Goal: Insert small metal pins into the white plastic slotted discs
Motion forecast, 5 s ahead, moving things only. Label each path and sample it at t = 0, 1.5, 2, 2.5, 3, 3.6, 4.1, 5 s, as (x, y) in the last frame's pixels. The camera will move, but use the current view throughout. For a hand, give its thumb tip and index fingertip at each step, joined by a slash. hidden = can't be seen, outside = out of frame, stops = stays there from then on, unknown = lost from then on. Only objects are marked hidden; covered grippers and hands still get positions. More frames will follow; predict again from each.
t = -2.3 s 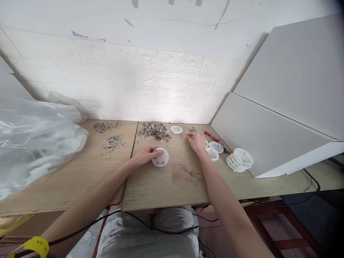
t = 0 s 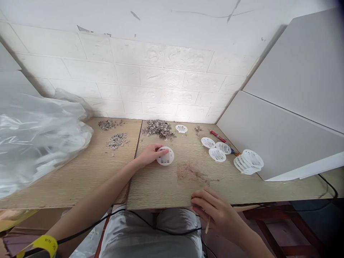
white slotted plastic disc: (165, 156) (163, 149) (160, 147) (159, 150) stops
thin wooden stick: (207, 224) (175, 141) (180, 138) (176, 141) (174, 143) (166, 151) (167, 149) (169, 148)
left hand: (169, 150)/(168, 154) (162, 143)/(163, 141) (161, 137)/(164, 143) (162, 137)/(164, 147) stops
right hand: (195, 206)/(192, 204) (163, 143)/(163, 143) (165, 141)/(165, 141) (164, 142)/(165, 143) (163, 143)/(164, 145) (162, 146)/(160, 149) (167, 145)/(166, 151) (167, 148)/(163, 147)

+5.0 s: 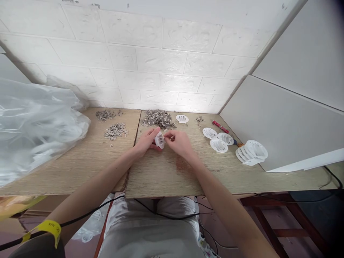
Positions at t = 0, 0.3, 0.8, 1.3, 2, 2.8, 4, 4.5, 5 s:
white slotted plastic disc: (160, 140) (160, 141) (160, 142) (161, 143) (159, 141) (159, 143) (163, 138) (160, 134) (163, 149)
thin wooden stick: (168, 138) (170, 138) (166, 138) (164, 135) hidden hidden (174, 129) (170, 139) (172, 129)
left hand: (162, 128)/(161, 136) (162, 128)/(159, 136) (164, 130)/(160, 137) (164, 131)/(160, 137) (161, 129)/(159, 137) (162, 130)/(159, 137) (162, 132)/(160, 131) (158, 132)/(160, 133) (161, 145)/(162, 147)
right hand: (166, 138)/(162, 138) (166, 138)/(161, 139) (167, 138)/(164, 144) (167, 138)/(165, 144) (165, 138)/(162, 143) (166, 139)/(163, 144) (165, 133)/(168, 133) (163, 136)/(162, 137) (168, 130)/(168, 132)

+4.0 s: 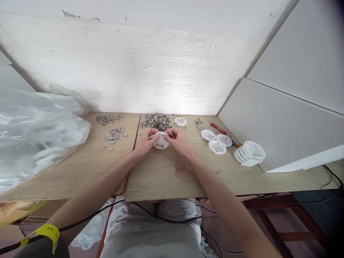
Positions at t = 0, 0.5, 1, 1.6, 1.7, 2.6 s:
white slotted plastic disc: (161, 140) (158, 137) (162, 152) (155, 160) (155, 160) (166, 144)
thin wooden stick: (173, 132) (168, 142) (170, 132) (179, 131) (179, 131) (174, 133)
left hand: (161, 135)/(159, 134) (157, 136)/(158, 136) (160, 148)/(161, 150) (155, 158)/(156, 157) (155, 158)/(157, 156) (163, 145)/(160, 142)
right hand: (164, 136)/(166, 136) (161, 139)/(160, 140) (166, 132)/(166, 134) (175, 130)/(173, 129) (175, 131)/(173, 129) (171, 133)/(169, 133)

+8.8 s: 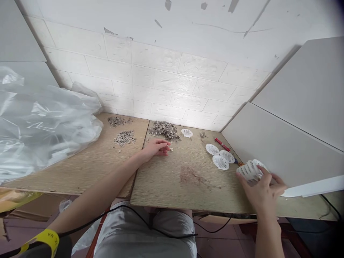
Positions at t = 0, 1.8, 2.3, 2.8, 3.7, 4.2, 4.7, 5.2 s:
white slotted plastic disc: (212, 149) (212, 149) (212, 149) (212, 149) (213, 149) (178, 159) (173, 161) (175, 156)
white slotted plastic disc: (227, 156) (227, 156) (227, 156) (227, 156) (213, 158) (201, 159) stops
thin wooden stick: hidden hidden hidden hidden hidden (203, 149) (178, 140) (180, 143)
left hand: (169, 144)/(170, 146) (171, 146)/(172, 146) (170, 145)/(171, 144) (170, 145)/(170, 145) (167, 151)/(172, 153) (169, 149)/(172, 148) (171, 156)/(169, 156) (172, 147)/(168, 149)

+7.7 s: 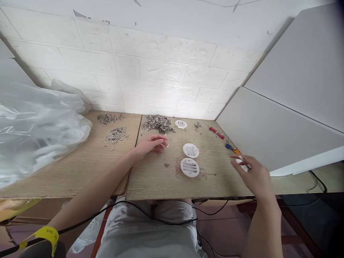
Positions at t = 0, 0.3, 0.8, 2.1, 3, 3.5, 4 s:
white slotted plastic disc: (190, 167) (184, 164) (171, 155) (168, 158) (152, 139) (156, 142) (157, 139)
thin wooden stick: (246, 163) hidden hidden (169, 141) (176, 134) (175, 136) (169, 144)
left hand: (167, 140)/(167, 141) (168, 147)/(168, 147) (169, 150)/(167, 152) (171, 153)/(168, 153) (159, 135)/(158, 136) (162, 134)/(158, 135) (160, 132)/(156, 134)
right hand: (233, 160)/(231, 158) (186, 171)/(182, 167) (166, 145)/(168, 148) (169, 143)/(168, 147) (170, 137)/(166, 136) (171, 138)/(168, 139) (166, 144)/(164, 146)

